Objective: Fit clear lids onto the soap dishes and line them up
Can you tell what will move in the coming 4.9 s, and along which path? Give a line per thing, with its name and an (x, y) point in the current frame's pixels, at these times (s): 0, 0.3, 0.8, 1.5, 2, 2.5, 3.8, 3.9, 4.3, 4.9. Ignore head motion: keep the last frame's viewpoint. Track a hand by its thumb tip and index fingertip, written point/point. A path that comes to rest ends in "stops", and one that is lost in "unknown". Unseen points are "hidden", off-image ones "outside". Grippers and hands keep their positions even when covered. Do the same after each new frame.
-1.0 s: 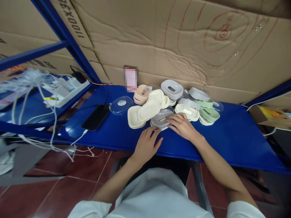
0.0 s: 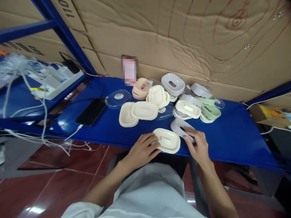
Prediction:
grey slotted soap dish tray: (182, 128) (164, 135) (156, 139) (151, 141) (147, 144) (166, 144) (239, 125) stops
cream soap dish base: (166, 140) (161, 149) hidden hidden hidden hidden hidden hidden hidden hidden
clear plastic lid: (165, 111) (165, 111) (165, 111) (176, 129) (151, 139) (168, 141) (240, 123) stops
cream soap dish base: (145, 110) (145, 110) (145, 110) (145, 110) (145, 110) (145, 110) (163, 138) (167, 137) (164, 141) (157, 149)
grey slotted soap dish tray: (173, 84) (173, 84) (173, 84) (173, 84) (173, 84) (173, 84) (173, 84) (173, 84) (171, 90) (162, 136)
left hand: (159, 149)/(160, 146) (157, 150)/(162, 140) (153, 148)/(156, 144) (149, 150)/(151, 143) (151, 151)/(150, 129) (145, 145)/(147, 132) (142, 138)/(147, 131) (142, 136)/(147, 127) (158, 147)/(159, 145) (152, 144)/(156, 134)
right hand: (185, 138)/(183, 133) (165, 150)/(159, 140) (164, 148)/(156, 139) (181, 138)/(181, 127) (159, 152)/(153, 141) (175, 155)/(171, 143) (166, 149)/(160, 142) (172, 147)/(166, 139) (163, 104)/(164, 94) (176, 148)/(170, 143)

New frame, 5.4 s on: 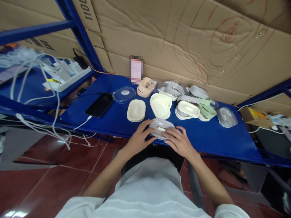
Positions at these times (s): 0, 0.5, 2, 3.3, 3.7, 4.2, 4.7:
grey slotted soap dish tray: (162, 128) (160, 129) (215, 135) (239, 127) stops
clear plastic lid: (156, 85) (154, 85) (215, 133) (240, 126) stops
cream soap dish base: (189, 109) (189, 109) (189, 109) (187, 108) (182, 123) (168, 133) (163, 137)
grey slotted soap dish tray: (182, 114) (182, 114) (182, 114) (182, 114) (182, 114) (186, 113) (166, 128)
left hand: (155, 136)/(155, 133) (154, 137)/(155, 133) (152, 134)/(155, 127) (154, 123)/(162, 115) (157, 124)/(163, 115) (161, 140)/(166, 134) (161, 138)/(166, 132)
right hand: (167, 140)/(163, 133) (152, 89)/(156, 80) (212, 141)/(220, 132) (192, 119)/(193, 111) (188, 132)/(185, 128) (193, 119)/(190, 114) (168, 142)/(163, 136)

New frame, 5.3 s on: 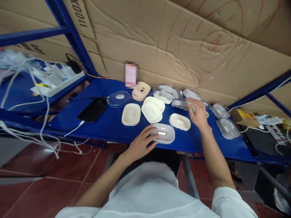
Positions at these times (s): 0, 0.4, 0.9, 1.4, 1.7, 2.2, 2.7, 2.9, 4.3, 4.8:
grey slotted soap dish tray: (162, 133) (162, 133) (161, 133) (162, 132) (162, 131) (160, 134) (194, 123) (218, 114) (210, 118) (210, 117)
clear plastic lid: hidden (179, 95) (183, 96) (188, 95) (165, 126) (160, 132) (194, 120) (219, 112) (210, 115) (210, 113)
grey slotted soap dish tray: (181, 104) (182, 111) stops
left hand: (155, 142)/(159, 138) (155, 142)/(159, 137) (155, 142)/(159, 138) (155, 141)/(159, 135) (155, 141)/(154, 122) (154, 141)/(156, 127) (154, 140)/(155, 125) (153, 139)/(156, 130) (153, 139)/(157, 135) (153, 139)/(157, 136)
right hand: (188, 104)/(185, 100) (175, 97)/(180, 96) (176, 99)/(182, 94) (187, 95)/(188, 90) (171, 134)/(170, 119) (163, 146)/(159, 135) (193, 133)/(201, 123) (215, 119)/(222, 113) (201, 109)/(204, 106) (208, 110)/(210, 108)

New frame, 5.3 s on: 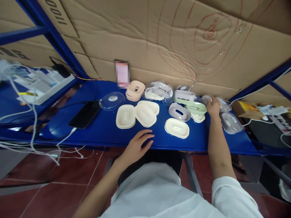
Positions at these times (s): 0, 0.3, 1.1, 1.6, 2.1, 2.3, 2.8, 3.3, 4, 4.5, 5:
cream soap dish base: (177, 128) (177, 128) (172, 129) (158, 141) hidden hidden hidden hidden hidden hidden hidden
green slotted soap dish tray: (196, 108) (196, 108) (198, 112) (162, 130) (162, 133) (161, 132) (158, 132) (158, 134) (167, 131) (212, 98) (210, 98)
clear plastic lid: (168, 99) (168, 99) (168, 99) (168, 99) (168, 98) (168, 96) (165, 121) (160, 131) (168, 128) (212, 96) (210, 96)
left hand: (151, 141)/(155, 137) (151, 141)/(155, 137) (163, 140)/(167, 137) (155, 142)/(159, 135) (156, 143)/(159, 138) (156, 143)/(158, 138) (152, 140)/(153, 124) (153, 141)/(155, 126) (154, 140)/(155, 125) (153, 140)/(156, 132) (153, 140)/(157, 134)
right hand: (209, 99)/(210, 96) (210, 98)/(207, 97) (197, 116)/(197, 113) (162, 143)/(156, 138) (168, 97)/(176, 92) (163, 96)/(174, 91) (171, 132)/(167, 119) (165, 144)/(162, 132) (175, 139)/(174, 128) (209, 98)/(218, 95) (207, 100)/(214, 94)

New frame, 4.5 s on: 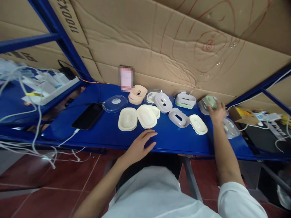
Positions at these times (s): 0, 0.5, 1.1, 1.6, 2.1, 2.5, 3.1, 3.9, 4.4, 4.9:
grey slotted soap dish tray: (179, 117) (179, 117) (173, 132) (168, 135) (174, 129) (176, 131) (170, 131) (168, 132) (168, 137) (166, 136)
cream soap dish base: (198, 124) (198, 124) (198, 124) (196, 123) (177, 139) hidden hidden hidden hidden hidden
clear plastic lid: hidden hidden hidden hidden hidden hidden (181, 93) (180, 94) (168, 134) (166, 134)
left hand: (155, 142)/(158, 135) (154, 142)/(158, 137) (159, 143)/(166, 135) (161, 144)/(165, 140) (167, 138)/(170, 135) (170, 141)/(172, 137) (162, 140)/(165, 136) (162, 140)/(165, 136) (162, 140)/(165, 127) (163, 140)/(165, 127)
right hand: (208, 103)/(216, 100) (206, 105)/(212, 100) (183, 130)/(177, 130) (193, 130)/(193, 125) (178, 143)/(185, 129) (180, 144)/(177, 136) (180, 95)/(178, 88) (184, 93)/(182, 93) (181, 133)/(177, 128) (173, 148)/(172, 130)

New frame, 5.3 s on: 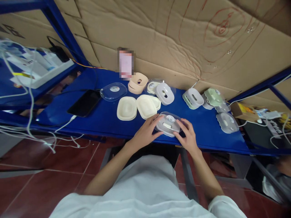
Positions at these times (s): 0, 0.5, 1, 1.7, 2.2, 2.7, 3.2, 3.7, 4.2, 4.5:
grey slotted soap dish tray: (168, 125) (166, 130) (189, 124) (206, 113) stops
clear plastic lid: (169, 121) (166, 127) (190, 122) (206, 111) stops
cream soap dish base: (147, 107) (147, 107) (146, 106) (159, 119) (165, 132) hidden hidden hidden hidden hidden
grey slotted soap dish tray: (194, 98) (194, 98) (194, 98) (196, 97) (167, 122) (163, 123) (160, 121) (160, 120) (157, 121) (157, 123)
clear plastic lid: hidden hidden hidden hidden (194, 98) (194, 98) (193, 96) (184, 99) (159, 119) (158, 120)
left hand: (163, 132)/(164, 116) (162, 133)/(164, 119) (157, 125)/(159, 118) (160, 130)/(160, 127) (157, 129)/(164, 122) (158, 130)/(159, 127) (157, 129)/(156, 126) (157, 129)/(157, 116) (160, 129)/(156, 111) (159, 130)/(158, 113)
right hand: (174, 134)/(177, 122) (171, 137)/(172, 124) (189, 132)/(196, 122) (193, 102)/(194, 99) (171, 133)/(167, 126) (173, 126)/(168, 120) (191, 100)/(189, 92) (183, 105)/(187, 91) (158, 130)/(156, 117) (159, 132)/(156, 118)

